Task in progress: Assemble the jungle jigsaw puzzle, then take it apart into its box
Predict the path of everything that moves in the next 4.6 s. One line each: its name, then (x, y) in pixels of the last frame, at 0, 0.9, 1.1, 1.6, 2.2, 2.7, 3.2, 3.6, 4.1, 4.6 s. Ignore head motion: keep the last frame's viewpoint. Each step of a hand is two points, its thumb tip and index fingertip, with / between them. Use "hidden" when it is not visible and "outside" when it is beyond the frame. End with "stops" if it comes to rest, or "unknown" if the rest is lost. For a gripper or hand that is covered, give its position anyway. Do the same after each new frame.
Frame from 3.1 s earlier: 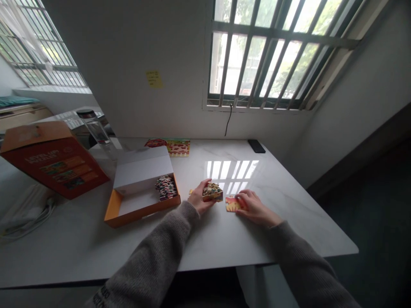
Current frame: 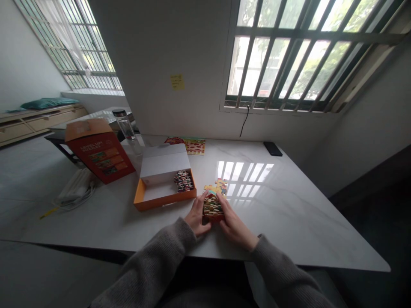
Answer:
stack of jigsaw pieces: (213, 206) (204, 204) (205, 203) (205, 204) (204, 203) (204, 203) (205, 204) (205, 206) (206, 205) (208, 204)
yellow patterned jigsaw piece: (221, 185) (221, 184) (224, 185) (213, 208) hidden hidden hidden hidden hidden hidden
orange and blue jigsaw piece: (211, 189) (211, 189) (211, 189) (211, 189) (216, 192) (228, 206) (212, 207) hidden hidden hidden
green jigsaw piece: hidden hidden hidden hidden hidden (237, 212) (237, 212) (234, 214) (217, 212) hidden
left hand: (210, 221)/(209, 191) (203, 218)/(205, 194) (202, 217)/(204, 194) (202, 220)/(203, 192) (207, 214)/(201, 191) (208, 214)/(204, 193) (203, 220)/(201, 189) (205, 219)/(205, 196) (208, 217)/(205, 191) (210, 219)/(208, 194)
right hand: (223, 221)/(217, 193) (220, 196)/(221, 179) (224, 182)/(227, 182) (213, 216)/(215, 217) (220, 202)/(220, 188) (232, 204)/(230, 203) (211, 214)/(210, 211) (240, 222)/(237, 208) (220, 217)/(223, 225) (222, 218)/(217, 216)

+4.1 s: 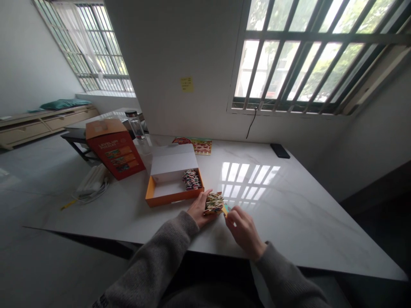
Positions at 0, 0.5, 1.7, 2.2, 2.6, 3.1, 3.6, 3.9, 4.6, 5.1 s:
stack of jigsaw pieces: (214, 204) (216, 203) (171, 176) (179, 181) stops
left hand: (216, 216)/(213, 190) (217, 217)/(216, 193) (172, 187)/(174, 170) (179, 192)/(176, 172) (173, 175)/(171, 174) (176, 172)/(176, 175) (169, 191)/(171, 183) (176, 191)/(174, 184) (173, 199)/(168, 198) (179, 191)/(172, 182)
right hand: (228, 216)/(231, 223) (230, 216)/(225, 214) (207, 183)/(205, 172) (198, 185)/(199, 173) (197, 188)/(200, 174) (198, 192)/(203, 175) (187, 195)/(183, 181) (187, 195)/(182, 182) (194, 194)/(185, 184) (194, 193)/(186, 183)

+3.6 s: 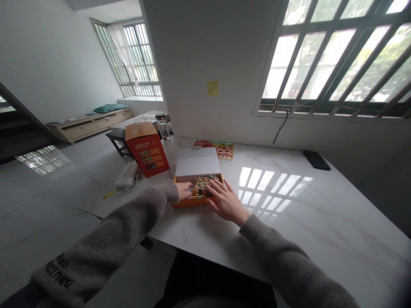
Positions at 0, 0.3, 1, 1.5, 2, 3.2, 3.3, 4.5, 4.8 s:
stack of jigsaw pieces: (202, 186) (202, 187) (203, 188) (203, 186) (203, 187) (203, 189) (203, 189) (260, 190) (274, 187)
orange box with white lid: (198, 187) (198, 187) (198, 187) (198, 187) (198, 187) (199, 191) (200, 191) (257, 190) (270, 188)
left hand: (191, 194)/(193, 186) (197, 195)/(195, 187) (195, 203)/(190, 200) (200, 195)/(194, 184) (196, 199)/(190, 202) (195, 198)/(192, 203) (194, 198)/(192, 203) (233, 185)/(232, 174) (247, 181)/(245, 171)
right hand: (209, 201)/(205, 186) (209, 200)/(204, 186) (216, 200)/(208, 189) (216, 200)/(209, 188) (211, 201)/(205, 190) (218, 202)/(211, 196) (219, 202)/(211, 193) (277, 208)/(276, 192) (289, 204)/(291, 189)

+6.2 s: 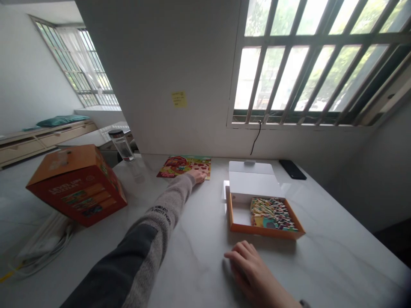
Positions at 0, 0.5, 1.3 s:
assembled colorful picture puzzle: (186, 168) (185, 168) (187, 198)
left hand: (204, 178)/(204, 177) (203, 180)/(207, 182) (201, 235)/(200, 219)

